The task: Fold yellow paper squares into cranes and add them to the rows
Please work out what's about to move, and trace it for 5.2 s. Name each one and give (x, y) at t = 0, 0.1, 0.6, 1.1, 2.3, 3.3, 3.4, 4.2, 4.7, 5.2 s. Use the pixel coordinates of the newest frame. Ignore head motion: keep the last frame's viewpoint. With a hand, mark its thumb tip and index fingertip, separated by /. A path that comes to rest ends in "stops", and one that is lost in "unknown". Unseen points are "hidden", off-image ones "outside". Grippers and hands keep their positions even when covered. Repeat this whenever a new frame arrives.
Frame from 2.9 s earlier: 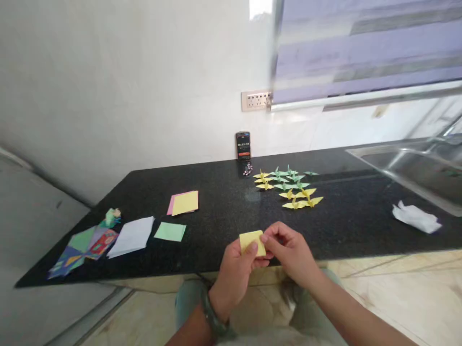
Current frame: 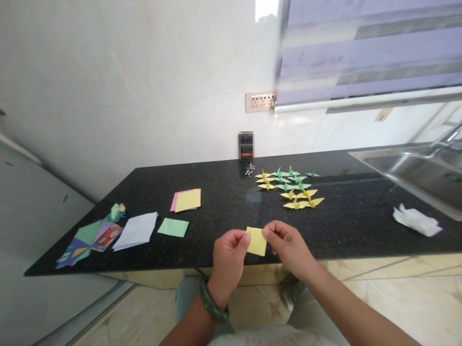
folded yellow origami paper: (256, 241) (263, 241) (261, 250) (252, 243) (258, 241) (252, 236) (253, 235) (260, 242) stops
left hand: (250, 234)/(252, 243) (254, 239)/(255, 249) (256, 239)/(258, 247) (246, 233)/(247, 241) (250, 237)/(254, 246) (246, 234)/(249, 238) (247, 233)/(250, 236) (245, 229)/(250, 228) (249, 235)/(253, 229) (254, 239)/(253, 235)
right hand: (263, 229)/(266, 239) (266, 225)/(268, 234) (262, 234)/(267, 245) (262, 243)/(267, 255) (257, 237)/(263, 250) (266, 230)/(269, 243) (263, 232)/(268, 240) (263, 232)/(268, 247) stops

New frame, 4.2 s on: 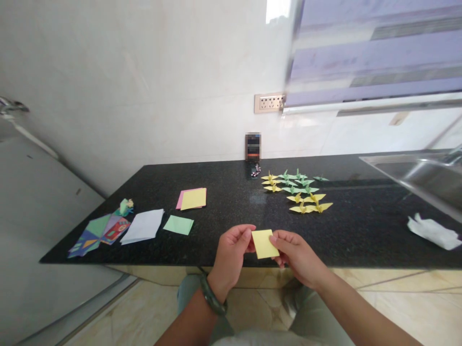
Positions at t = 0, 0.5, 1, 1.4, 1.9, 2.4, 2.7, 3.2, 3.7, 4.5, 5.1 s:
folded yellow origami paper: (265, 244) (268, 243) (267, 247) (267, 247) (265, 254) (261, 259) (263, 259) (263, 262) (262, 250) stops
left hand: (250, 230)/(256, 230) (255, 237)/(259, 231) (259, 241)/(258, 237) (261, 240)/(261, 247) (261, 245)/(262, 253) (260, 243)/(260, 247) (260, 243)/(262, 247) (271, 244)/(266, 253) (265, 236)/(262, 242) stops
right hand: (269, 235)/(274, 250) (270, 235)/(273, 247) (269, 237)/(273, 250) (267, 240)/(271, 244) (271, 240)/(265, 233) (280, 246)/(267, 251) (280, 245)/(273, 254) (280, 246)/(271, 256) (280, 232)/(268, 229) (269, 237)/(277, 247) (268, 236)/(273, 249)

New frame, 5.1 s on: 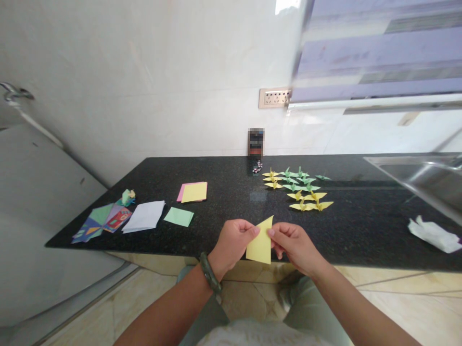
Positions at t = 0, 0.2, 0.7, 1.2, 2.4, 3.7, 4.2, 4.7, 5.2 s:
left hand: (261, 228)/(258, 238) (261, 229)/(258, 239) (269, 236)/(262, 242) (268, 231)/(264, 239) (260, 236)/(254, 250) (264, 241)/(264, 251) (264, 236)/(263, 238) stops
right hand: (267, 230)/(271, 243) (265, 233)/(273, 243) (263, 239)/(274, 251) (265, 244)/(276, 253) (265, 238)/(278, 248) (274, 238)/(272, 223) (273, 238)/(273, 237) (280, 248)/(265, 239) (282, 252)/(264, 249)

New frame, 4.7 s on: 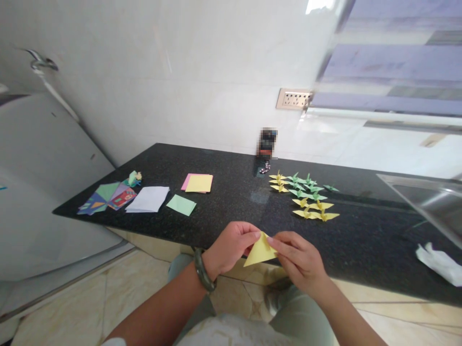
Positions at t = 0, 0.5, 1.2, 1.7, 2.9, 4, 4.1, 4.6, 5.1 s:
folded yellow origami paper: (261, 251) (259, 249) (260, 247) (259, 246) (259, 242) (258, 227) stops
left hand: (264, 234)/(266, 240) (266, 235)/(265, 240) (265, 232)/(266, 236) (265, 233)/(265, 235) (267, 228)/(264, 233) (256, 217)/(254, 224) (258, 221)/(255, 227) (259, 223)/(258, 233) (256, 220)/(261, 231)
right hand: (280, 252)/(267, 240) (282, 256)/(264, 249) (279, 251)/(268, 243) (279, 252)/(265, 246) (264, 231)/(266, 242) (262, 223)/(266, 231) (266, 220)/(268, 229) (269, 220)/(267, 234) (268, 223)/(263, 227)

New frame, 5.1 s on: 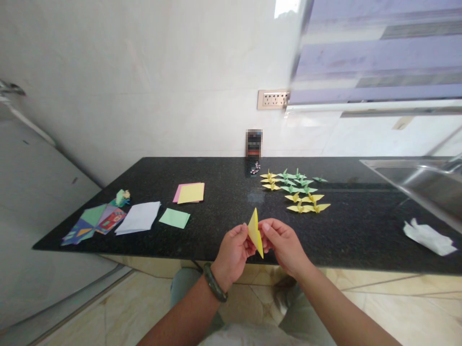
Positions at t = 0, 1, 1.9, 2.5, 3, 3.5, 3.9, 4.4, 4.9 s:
folded yellow origami paper: (256, 233) (265, 239) (268, 247) (266, 247) (259, 231) (262, 242) (258, 236) stops
left hand: (250, 224)/(256, 233) (254, 227)/(259, 241) (258, 231)/(260, 236) (257, 237)/(262, 247) (250, 229)/(255, 232) (263, 244)/(268, 250) (265, 240)/(268, 244) (261, 237)/(261, 243) (254, 228)/(255, 246)
right hand: (262, 225)/(258, 229) (259, 239)/(257, 232) (268, 242)/(255, 239) (268, 240)/(262, 233) (265, 238)/(266, 243) (270, 227)/(262, 241) (259, 236)/(262, 242) (263, 229)/(264, 244) (262, 228)/(260, 240)

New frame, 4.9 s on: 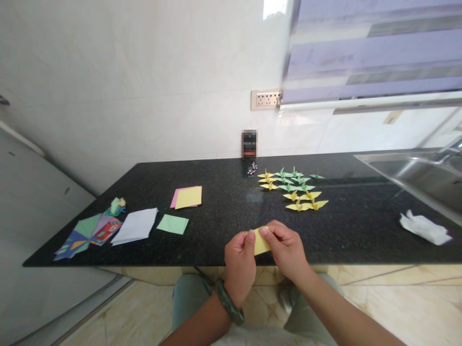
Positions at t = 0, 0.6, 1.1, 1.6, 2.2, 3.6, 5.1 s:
folded yellow origami paper: (260, 241) (263, 232) (254, 225) (259, 230) (263, 240) (260, 227) (256, 230)
left hand: (254, 231)/(256, 248) (266, 239)/(269, 249) (258, 234)/(262, 249) (263, 243)/(266, 257) (263, 240)/(266, 250) (254, 230)/(252, 239) (254, 231)/(256, 231)
right hand: (262, 230)/(261, 242) (265, 221)/(268, 237) (254, 235)/(259, 240) (256, 234)/(256, 235) (258, 224)/(263, 238) (266, 223)/(272, 235) (263, 231)/(266, 232)

